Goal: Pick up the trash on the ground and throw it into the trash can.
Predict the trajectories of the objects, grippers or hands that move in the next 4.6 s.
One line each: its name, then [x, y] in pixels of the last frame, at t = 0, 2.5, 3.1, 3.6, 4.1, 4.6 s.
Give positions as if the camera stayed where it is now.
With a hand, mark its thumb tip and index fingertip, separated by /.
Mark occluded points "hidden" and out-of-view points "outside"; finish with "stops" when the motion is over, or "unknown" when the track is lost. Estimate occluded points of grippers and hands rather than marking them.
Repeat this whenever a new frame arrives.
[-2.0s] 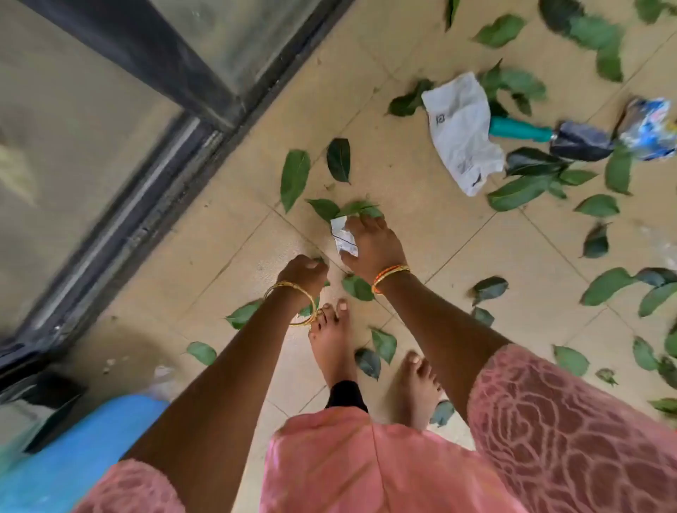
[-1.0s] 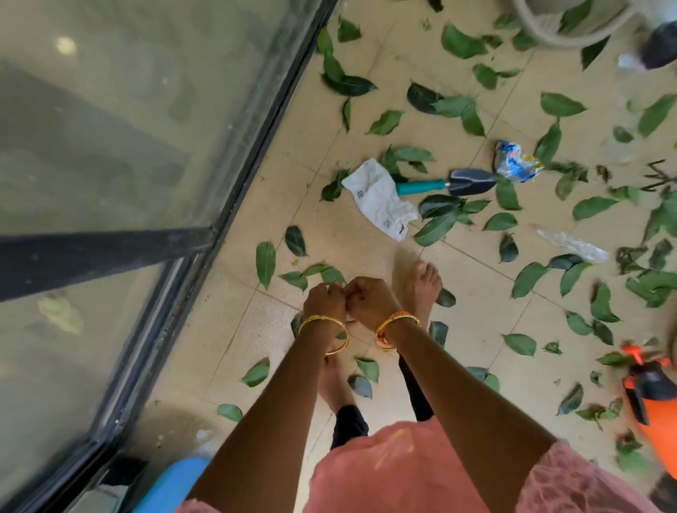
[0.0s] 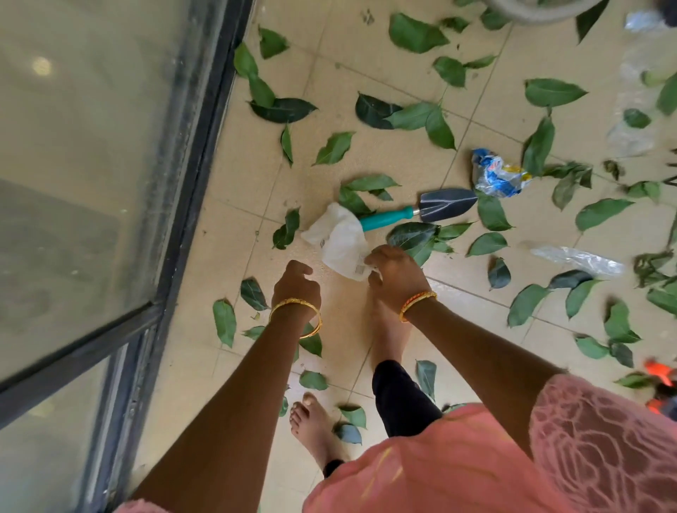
crumpled white paper sheet: [341, 242] [548, 235] [505, 230] [517, 232] outside outside
blue and white snack wrapper: [498, 175] [583, 219] [539, 219] [551, 229] outside outside
narrow clear plastic wrapper: [579, 260] [579, 260] [579, 260] [606, 254] outside hidden
left hand: [305, 285]/[308, 269] [618, 211]/[596, 215] [553, 207]/[545, 199] [566, 220]/[562, 222] outside outside
right hand: [372, 272]/[367, 256] [572, 236]/[571, 222] [534, 268]/[529, 259] [600, 251]/[593, 232] outside outside

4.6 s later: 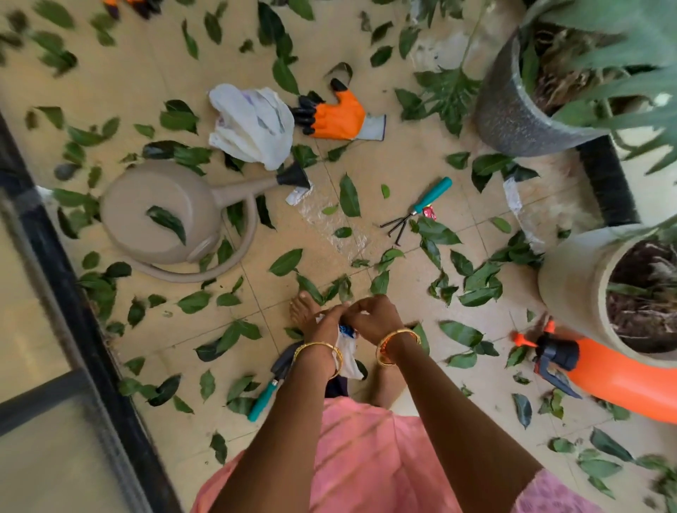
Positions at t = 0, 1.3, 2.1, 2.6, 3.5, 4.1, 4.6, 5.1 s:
crumpled white paper sheet: [348, 358] [303, 299] [286, 287] [285, 284] [238, 209] [231, 186] [221, 168] hidden
blue and white snack wrapper: [347, 331] [309, 279] [295, 263] [289, 260] [231, 188] [225, 170] [221, 148] [219, 196]
wide clear plastic packet: [331, 220] [318, 213] [322, 234] [298, 234] hidden hidden hidden hidden
white plastic bag with purple print: [252, 126] [252, 126] [252, 126] [252, 126] [252, 126] [260, 139] [261, 139] [256, 205]
left hand: [356, 301]/[354, 318] [311, 267]/[313, 273] [304, 222]/[291, 218] [300, 221]/[296, 238] [232, 172]/[230, 167] [215, 144]/[206, 146] [217, 106]/[229, 122] [210, 164]/[221, 161]
right hand: [343, 314]/[345, 321] [353, 238]/[353, 235] [368, 255]/[346, 248] [304, 243]/[302, 227] [254, 158]/[255, 150] [269, 111]/[267, 127] [252, 144]/[259, 149] [210, 151]/[219, 167]

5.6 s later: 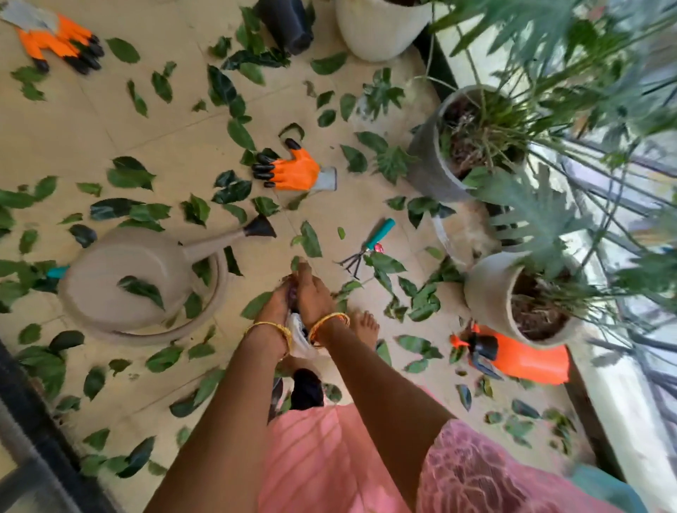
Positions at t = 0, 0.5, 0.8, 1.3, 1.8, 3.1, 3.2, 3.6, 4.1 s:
white plastic bag with purple print: [299, 330] [359, 326] [380, 320] [393, 279] [395, 299] [354, 303] [347, 298] [327, 286] [328, 293]
clear plastic packet with white strip: [455, 238] [455, 238] [455, 238] [449, 237] [439, 268] hidden hidden hidden hidden
left hand: [289, 273]/[314, 281] [361, 291]/[364, 300] [398, 289]/[388, 300] [405, 253]/[409, 262] [413, 277]/[411, 278] [359, 269]/[357, 277] [350, 264]/[348, 272] [332, 254]/[329, 256] [329, 255]/[324, 264]
right hand: [298, 266]/[288, 279] [384, 302]/[381, 310] [436, 306]/[441, 298] [442, 261]/[442, 243] [434, 277]/[430, 269] [376, 254]/[368, 260] [385, 254]/[381, 258] [378, 243]/[386, 239] [387, 249]/[382, 242]

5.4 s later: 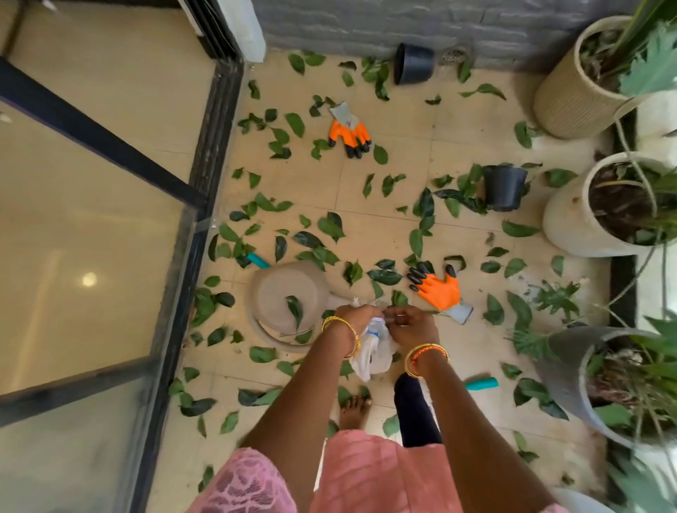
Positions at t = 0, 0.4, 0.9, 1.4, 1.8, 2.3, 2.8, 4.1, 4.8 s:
white plastic bag with purple print: [372, 347] [434, 294] [476, 276] [472, 271] [457, 269] [463, 276] [450, 281] [289, 254] [256, 257]
crinkled clear plastic film: hidden hidden hidden hidden [576, 281] [560, 280] [442, 250] hidden hidden
left hand: [384, 313]/[373, 319] [438, 261]/[429, 271] [488, 234]/[463, 248] [479, 244]/[471, 250] [468, 249]/[463, 252] [473, 257]/[466, 260] [456, 248]/[449, 252] [259, 233]/[264, 247] [234, 250]/[236, 258]
right hand: [382, 322]/[381, 315] [449, 275]/[450, 266] [486, 257]/[481, 251] [545, 263]/[554, 263] [561, 291]/[575, 285] [555, 286]/[551, 279] [457, 251]/[455, 255] [276, 224]/[271, 222] [220, 225]/[221, 224]

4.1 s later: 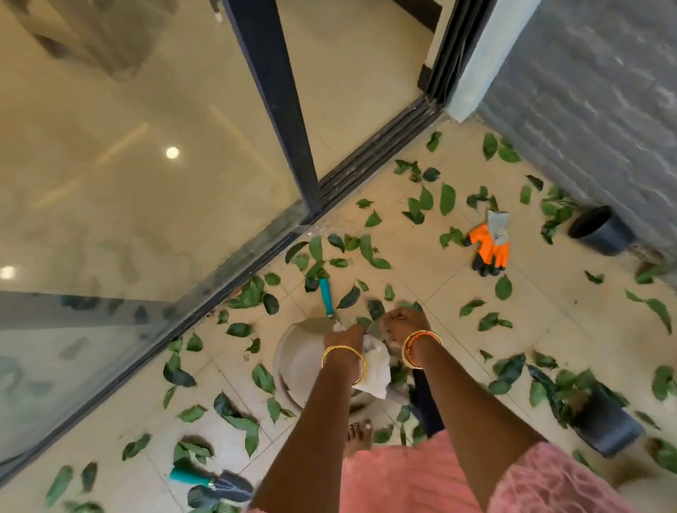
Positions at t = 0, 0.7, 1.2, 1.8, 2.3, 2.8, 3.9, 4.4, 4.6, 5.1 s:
white plastic bag with purple print: [373, 365] [327, 297] [327, 297] [345, 300] [390, 336] [463, 323] [535, 333] [531, 412] [541, 454] outside
clear plastic strip: [307, 227] [307, 227] [302, 234] [335, 233] [408, 309] hidden hidden hidden hidden hidden
left hand: [363, 324]/[353, 331] [313, 277]/[309, 283] [313, 278]/[309, 283] [334, 277]/[329, 281] [390, 299]/[388, 303] [496, 274]/[473, 295] [570, 318]/[540, 325] [558, 383]/[531, 386] [558, 416]/[567, 440] outside
right hand: [381, 319]/[379, 318] [317, 239]/[317, 237] [318, 236]/[311, 232] [353, 255]/[345, 254] [412, 303]/[405, 301] [476, 287]/[481, 284] [566, 324]/[560, 317] [572, 407]/[563, 388] [578, 426]/[572, 415] outside

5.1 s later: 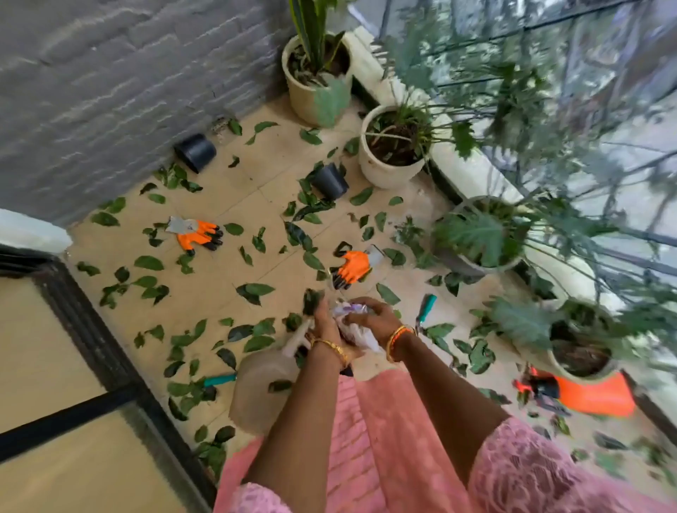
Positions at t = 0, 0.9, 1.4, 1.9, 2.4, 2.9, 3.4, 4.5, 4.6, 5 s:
white plastic bag with purple print: [354, 326] outside outside outside outside outside outside outside stops
left hand: [327, 288]/[362, 300] outside outside outside outside outside outside outside outside outside
right hand: [344, 319]/[346, 306] outside outside outside outside outside outside outside outside outside

